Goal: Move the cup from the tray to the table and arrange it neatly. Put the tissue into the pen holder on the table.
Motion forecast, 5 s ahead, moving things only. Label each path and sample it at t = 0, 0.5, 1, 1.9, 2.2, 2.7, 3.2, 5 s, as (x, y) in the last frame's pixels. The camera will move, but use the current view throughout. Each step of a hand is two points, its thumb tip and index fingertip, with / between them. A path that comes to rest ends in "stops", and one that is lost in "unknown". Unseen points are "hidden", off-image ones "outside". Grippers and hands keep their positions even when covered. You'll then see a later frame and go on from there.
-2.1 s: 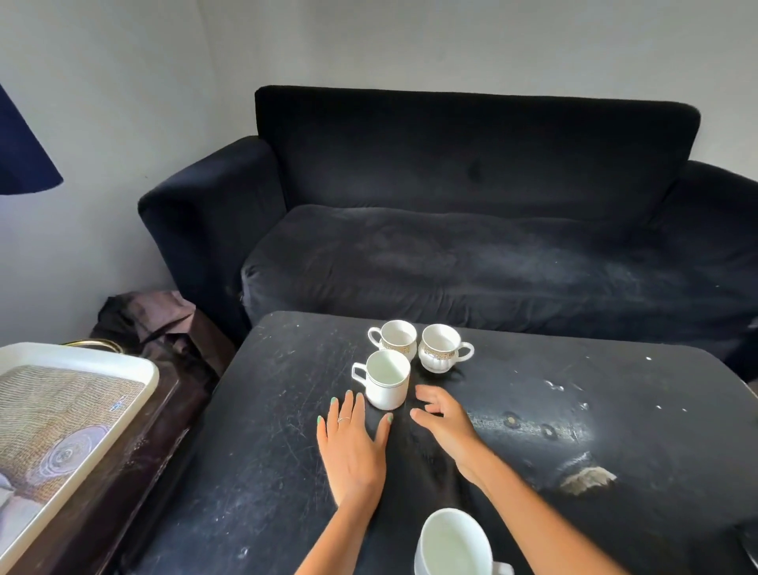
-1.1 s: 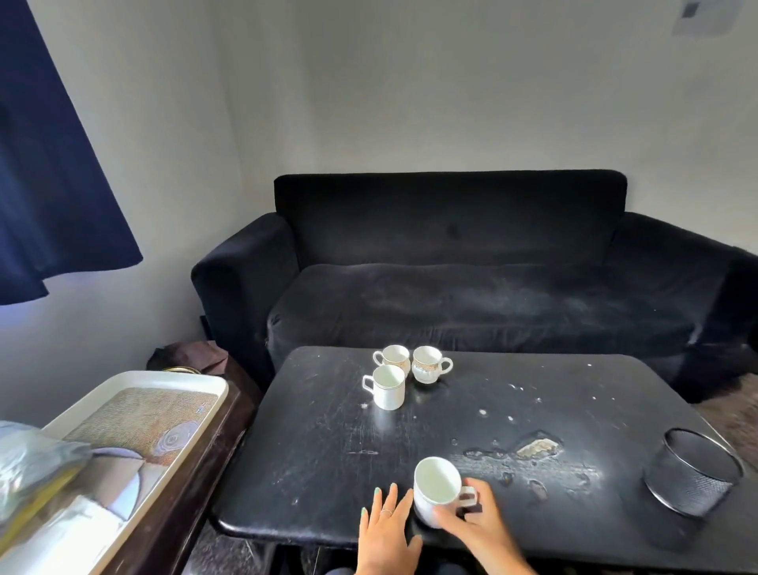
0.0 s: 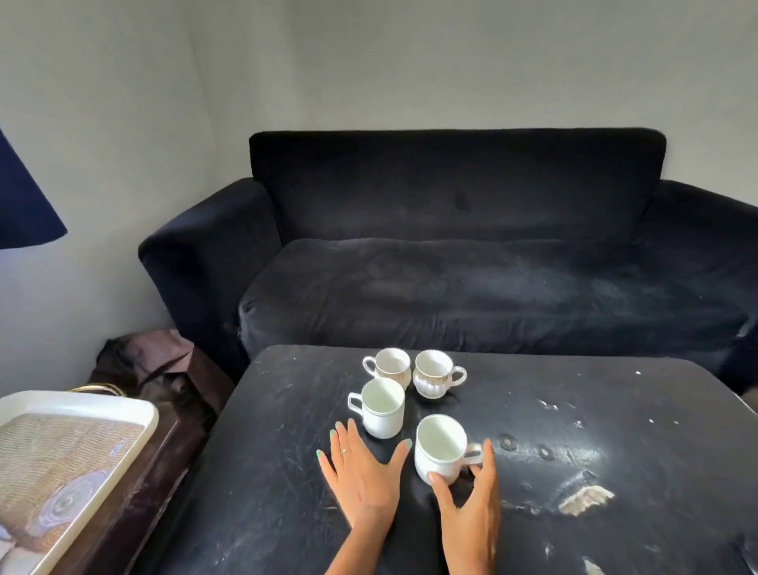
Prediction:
white mug: (441, 448) (439, 418) (436, 407) stops
stack of white tissues: (18, 563) (18, 563) (18, 563) (18, 563) (18, 563) (18, 563) (18, 563) (109, 455)
left hand: (401, 434)/(344, 415) (394, 429)/(360, 419) (398, 429)/(364, 423) (399, 433)/(352, 420) (400, 462)/(353, 427) (337, 520)/(298, 458) outside outside
right hand: (426, 482)/(481, 442) (429, 443)/(477, 414) (427, 432)/(470, 406) (424, 432)/(487, 408) (460, 472)/(470, 452) (416, 512)/(422, 460) (198, 566)/(212, 494) outside

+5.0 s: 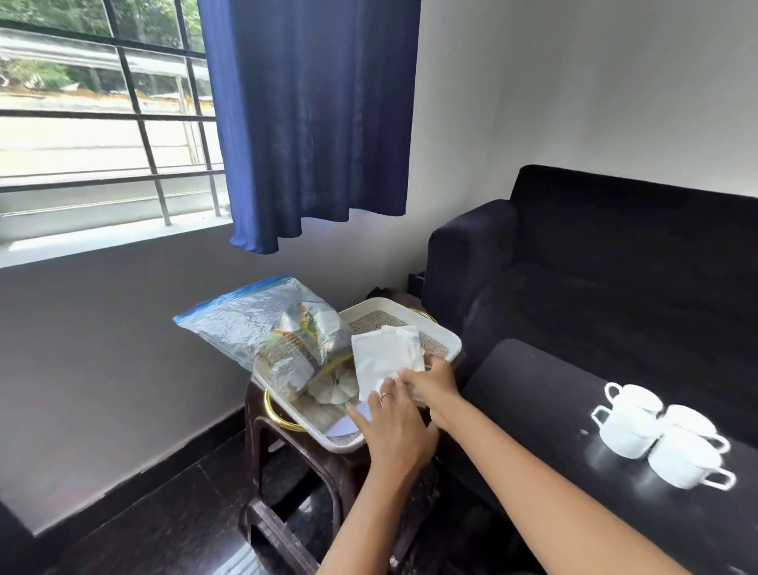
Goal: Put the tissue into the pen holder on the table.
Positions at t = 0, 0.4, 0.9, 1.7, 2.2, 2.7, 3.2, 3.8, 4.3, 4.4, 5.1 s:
stack of white tissues: (386, 359) (470, 374) (522, 431) (525, 471) (534, 462) (573, 454) (596, 477) (727, 562) outside outside outside
left hand: (426, 409)/(398, 375) (477, 378)/(461, 376) (573, 434)/(564, 445) (586, 461)/(582, 476) (574, 465)/(572, 465) (602, 445)/(602, 456) (647, 516)/(672, 517) outside outside outside outside
right hand: (402, 375)/(406, 361) (488, 394)/(485, 379) (576, 460)/(570, 436) (598, 449)/(576, 450) (598, 473)/(588, 480) (617, 485)/(625, 469) (680, 524)/(680, 501) outside outside outside outside

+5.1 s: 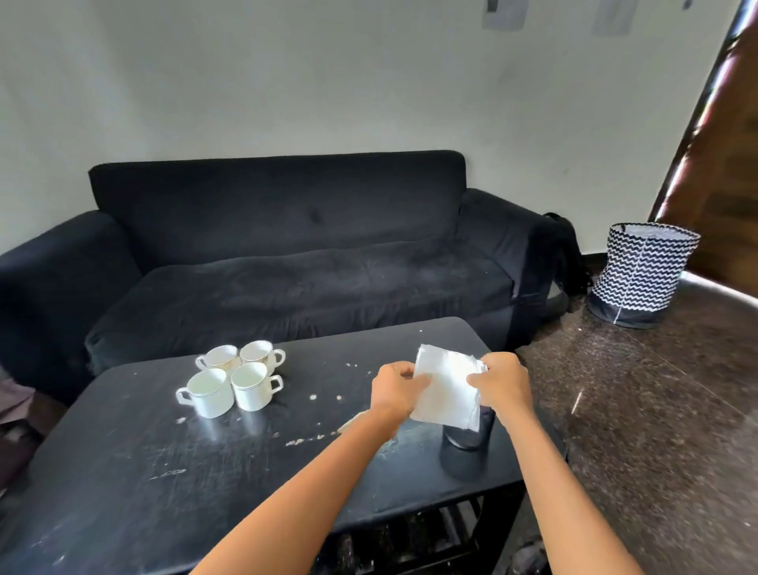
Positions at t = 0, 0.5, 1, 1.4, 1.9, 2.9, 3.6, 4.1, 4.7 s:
stack of white tissues: (449, 387) (482, 368) (484, 380) (476, 388) (475, 392) (345, 395) (309, 356) (310, 341) (308, 338)
black mesh pen holder: (468, 432) (468, 432) (468, 432) (468, 415) (472, 416) (354, 416) (317, 374) (315, 356) (310, 352)
left hand: (428, 377)/(430, 380) (455, 366)/(464, 360) (460, 380)/(473, 374) (464, 387)/(453, 364) (444, 435)/(437, 417) (343, 489)/(334, 455) (310, 407)/(289, 384) (319, 388)/(290, 369) (317, 382)/(286, 368)
right hand: (480, 383)/(493, 379) (516, 375)/(508, 372) (491, 388)/(500, 388) (470, 396)/(502, 396) (465, 448)/(485, 406) (346, 459)/(375, 422) (331, 398)/(343, 372) (331, 386)/(340, 357) (325, 382)/(335, 355)

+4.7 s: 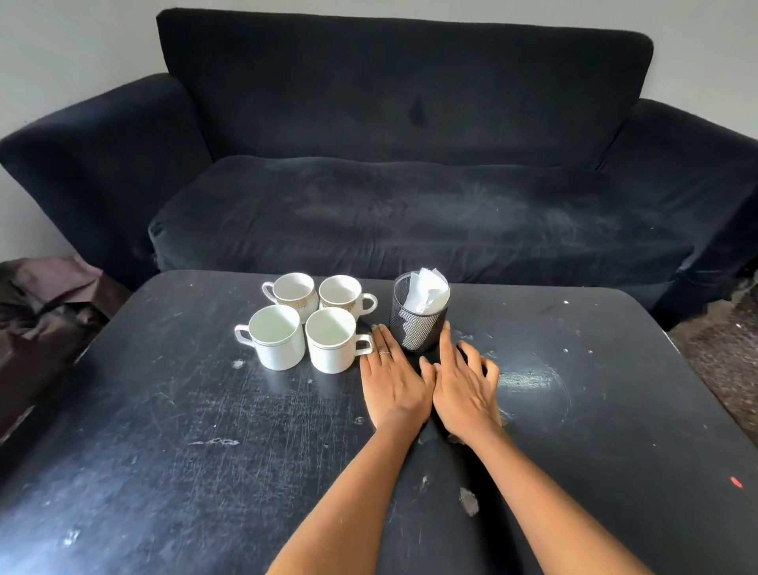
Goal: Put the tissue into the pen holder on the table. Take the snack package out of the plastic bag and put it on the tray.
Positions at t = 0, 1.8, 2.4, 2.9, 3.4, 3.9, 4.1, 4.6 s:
stack of white tissues: (425, 295) (406, 308) stops
black mesh pen holder: (419, 312) (406, 322) stops
left hand: (419, 353)/(377, 322) outside outside unknown
right hand: (430, 357)/(448, 320) outside outside outside outside outside outside outside

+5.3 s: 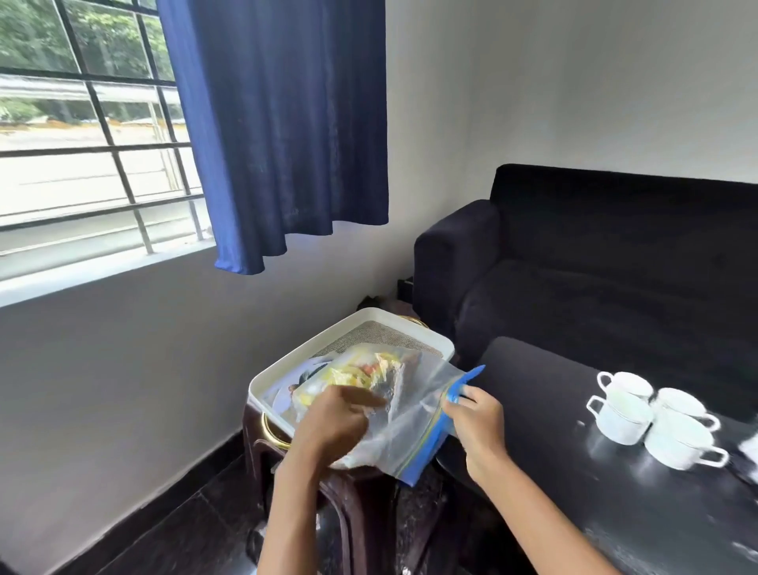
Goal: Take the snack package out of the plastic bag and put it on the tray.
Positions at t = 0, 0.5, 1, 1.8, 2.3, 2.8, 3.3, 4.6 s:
clear zip bag with blue seal: (379, 403) (354, 418) (354, 429) (347, 434) (342, 437) (343, 431) (356, 423) (376, 408)
left hand: (349, 418)/(391, 404) (426, 382)/(436, 375) (451, 398)/(442, 406) (462, 404)/(458, 408) (445, 407)/(444, 409) (447, 395)/(452, 399) (444, 415)/(443, 433) (423, 403)/(427, 412)
right hand: (447, 411)/(443, 404) (436, 443)/(410, 417) (442, 439)/(434, 439) (466, 415)/(457, 417) (460, 420)/(453, 420) (455, 412)/(452, 417) (444, 422)/(446, 423) (446, 433)/(443, 441)

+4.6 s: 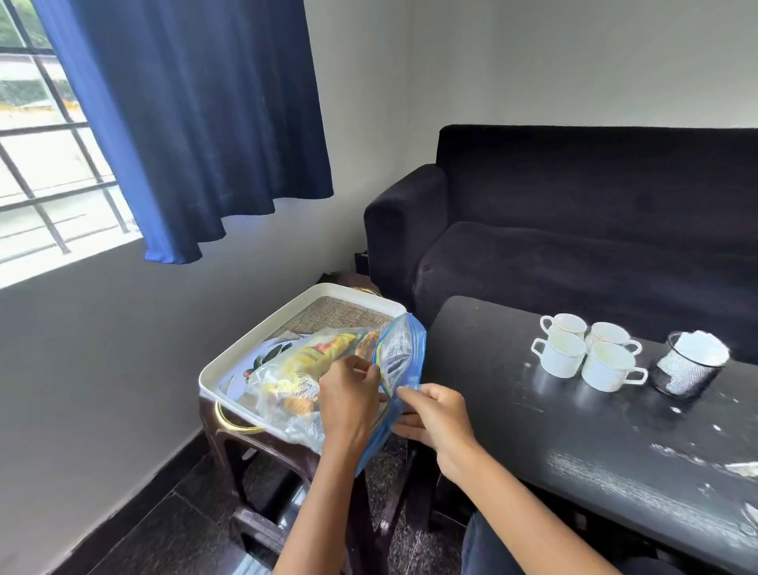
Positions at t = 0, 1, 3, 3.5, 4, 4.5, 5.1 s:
clear zip bag with blue seal: (332, 379) (334, 375) (330, 377) (328, 376) (325, 376) (337, 382) (347, 389)
green snack packet: hidden hidden hidden hidden (373, 345) (445, 371) (440, 323)
left hand: (372, 367)/(376, 374) (373, 362)/(378, 370) (373, 359)/(373, 325) unknown
right hand: (397, 391)/(394, 399) (382, 404)/(380, 411) (390, 366)/(384, 357) unknown

